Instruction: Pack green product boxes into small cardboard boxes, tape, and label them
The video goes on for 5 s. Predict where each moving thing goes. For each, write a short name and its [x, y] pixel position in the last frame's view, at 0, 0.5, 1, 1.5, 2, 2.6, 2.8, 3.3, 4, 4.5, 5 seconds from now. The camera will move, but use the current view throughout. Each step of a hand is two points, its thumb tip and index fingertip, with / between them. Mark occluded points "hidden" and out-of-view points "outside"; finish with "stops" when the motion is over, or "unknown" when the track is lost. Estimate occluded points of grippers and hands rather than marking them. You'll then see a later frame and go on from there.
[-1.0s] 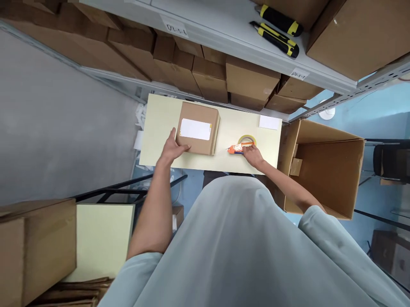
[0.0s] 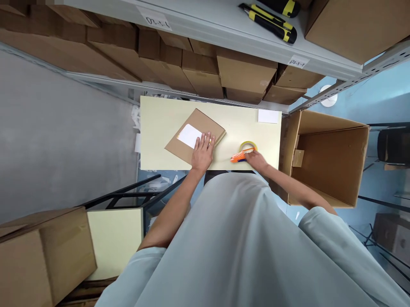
small cardboard box: [195, 138] [192, 142] [181, 148] [192, 146] [195, 146] [193, 143] [189, 140] [194, 147] [194, 147] [193, 142] [191, 143]
orange and blue tape dispenser: [244, 153] [252, 126] [243, 137] [238, 156] [250, 133] [240, 124] [233, 106] outside hidden hidden hidden
left hand: [211, 150]/[216, 136] [203, 159]/[213, 147] [207, 130]/[196, 121] [224, 154]/[224, 144] [224, 159]/[226, 149] [221, 159]/[227, 152] [224, 148]/[223, 135] [199, 33]/outside [192, 165]/[178, 162] [202, 165]/[199, 165] [204, 165]/[200, 164]
right hand: [251, 157]/[248, 156] [255, 135]/[255, 130] [246, 144]/[246, 140] [244, 160]/[239, 157] [255, 140]/[253, 137] [236, 133]/[238, 128] [228, 113]/[236, 105] outside [230, 139]/[233, 135] [218, 153]/[222, 147] [209, 148]/[213, 139]

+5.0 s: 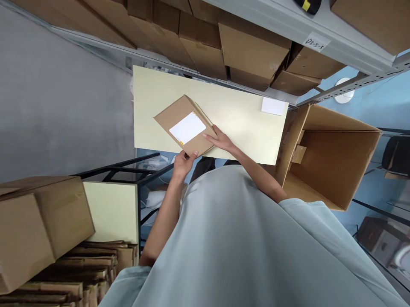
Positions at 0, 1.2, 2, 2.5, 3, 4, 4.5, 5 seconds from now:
small cardboard box: [186, 127] [190, 122] [205, 120] [213, 119] [216, 118] [220, 116] stops
white shipping label: [273, 106] [273, 106] [273, 106] [273, 106] [273, 106] [269, 109] [270, 107] [252, 102]
right hand: [204, 134]/[210, 125] [219, 122]/[224, 121] unknown

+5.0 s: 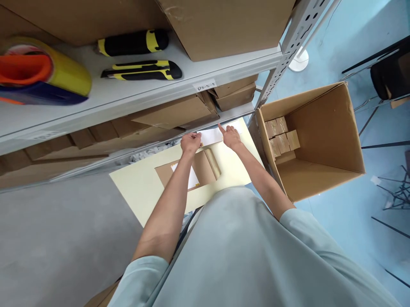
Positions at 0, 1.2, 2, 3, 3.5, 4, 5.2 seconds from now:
white shipping label: [210, 136] hidden [161, 201] [130, 215] [138, 230] [180, 207] [145, 228]
right hand: [226, 136]/[219, 124] [226, 138]/[222, 126] [149, 222]/[172, 210] [119, 233]/[147, 214] [130, 245]/[146, 236] [183, 203]/[190, 200] [132, 240]/[150, 233]

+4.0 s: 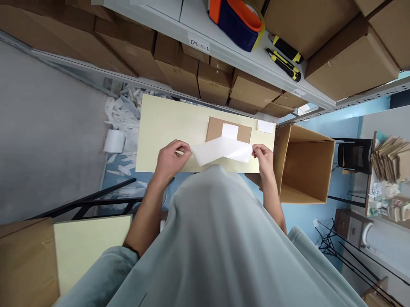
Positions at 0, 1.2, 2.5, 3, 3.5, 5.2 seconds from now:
white shipping label: [237, 151] [220, 147] [227, 145] [230, 145] [245, 135] [228, 137]
right hand: [254, 146]/[252, 149] [229, 146]/[229, 152] [237, 148]/[235, 150] [237, 147]/[238, 151] [245, 147]/[243, 149] unknown

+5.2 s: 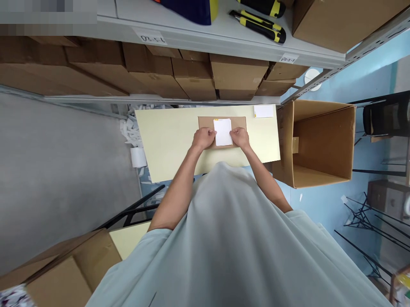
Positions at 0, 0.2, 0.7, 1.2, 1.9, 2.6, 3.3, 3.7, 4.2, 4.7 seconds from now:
small cardboard box: [222, 132] [222, 132] [222, 132] [222, 132] [222, 132] [222, 132] [223, 133] [223, 133] [216, 149] [215, 151]
left hand: [215, 132]/[213, 138] [215, 133]/[215, 138] [216, 133]/[214, 137] [216, 133]/[216, 136] [223, 139]/[221, 124] [226, 143]/[224, 128] [209, 141]/[198, 130] [208, 150]/[206, 141] [195, 147]/[197, 144] [197, 150]/[200, 147]

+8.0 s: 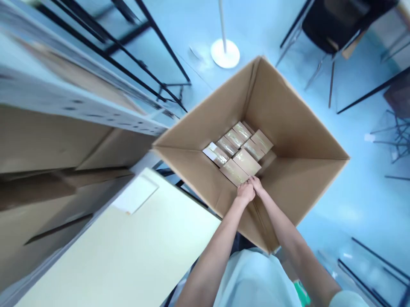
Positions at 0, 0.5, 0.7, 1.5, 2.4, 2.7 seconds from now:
small cardboard box: [238, 171] outside hidden hidden hidden hidden
left hand: [252, 191]/[252, 182] outside outside outside outside outside
right hand: [247, 172]/[246, 176] outside outside outside outside outside

